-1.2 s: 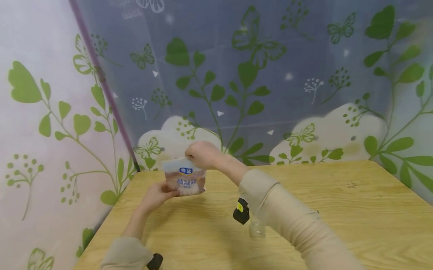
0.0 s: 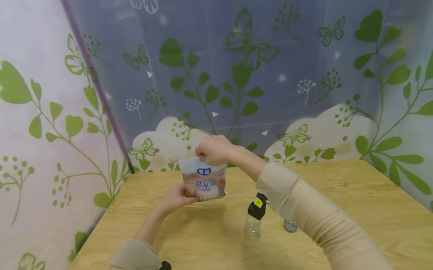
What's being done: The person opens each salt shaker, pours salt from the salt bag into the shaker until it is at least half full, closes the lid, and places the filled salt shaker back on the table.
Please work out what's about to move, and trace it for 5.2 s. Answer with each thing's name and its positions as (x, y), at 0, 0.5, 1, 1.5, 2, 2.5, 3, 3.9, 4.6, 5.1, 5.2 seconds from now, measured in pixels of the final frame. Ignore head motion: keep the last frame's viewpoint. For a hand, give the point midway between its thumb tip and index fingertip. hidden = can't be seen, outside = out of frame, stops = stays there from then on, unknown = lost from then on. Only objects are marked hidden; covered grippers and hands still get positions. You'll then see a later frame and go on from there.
white and pink salt bag: (204, 180) (211, 179) (222, 180) (227, 186) (224, 194) stops
right hand: (206, 155) (217, 157) (233, 161) (242, 169) (241, 179) (243, 183) (242, 183) (244, 184) (246, 184) stops

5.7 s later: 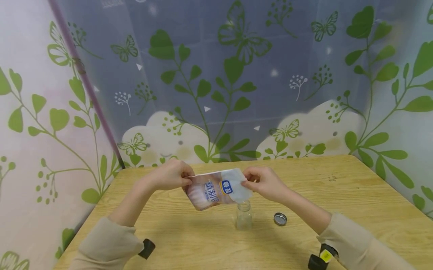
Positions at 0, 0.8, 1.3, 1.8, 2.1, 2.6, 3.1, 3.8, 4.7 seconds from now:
white and pink salt bag: (217, 189) (219, 189) (220, 188) (222, 188) (222, 187) (223, 187) (223, 187) stops
left hand: (193, 181) (195, 179) (197, 178) (198, 176) (199, 175) (199, 174) (200, 173) stops
right hand: (240, 181) (243, 181) (245, 182) (246, 182) (247, 182) (247, 182) stops

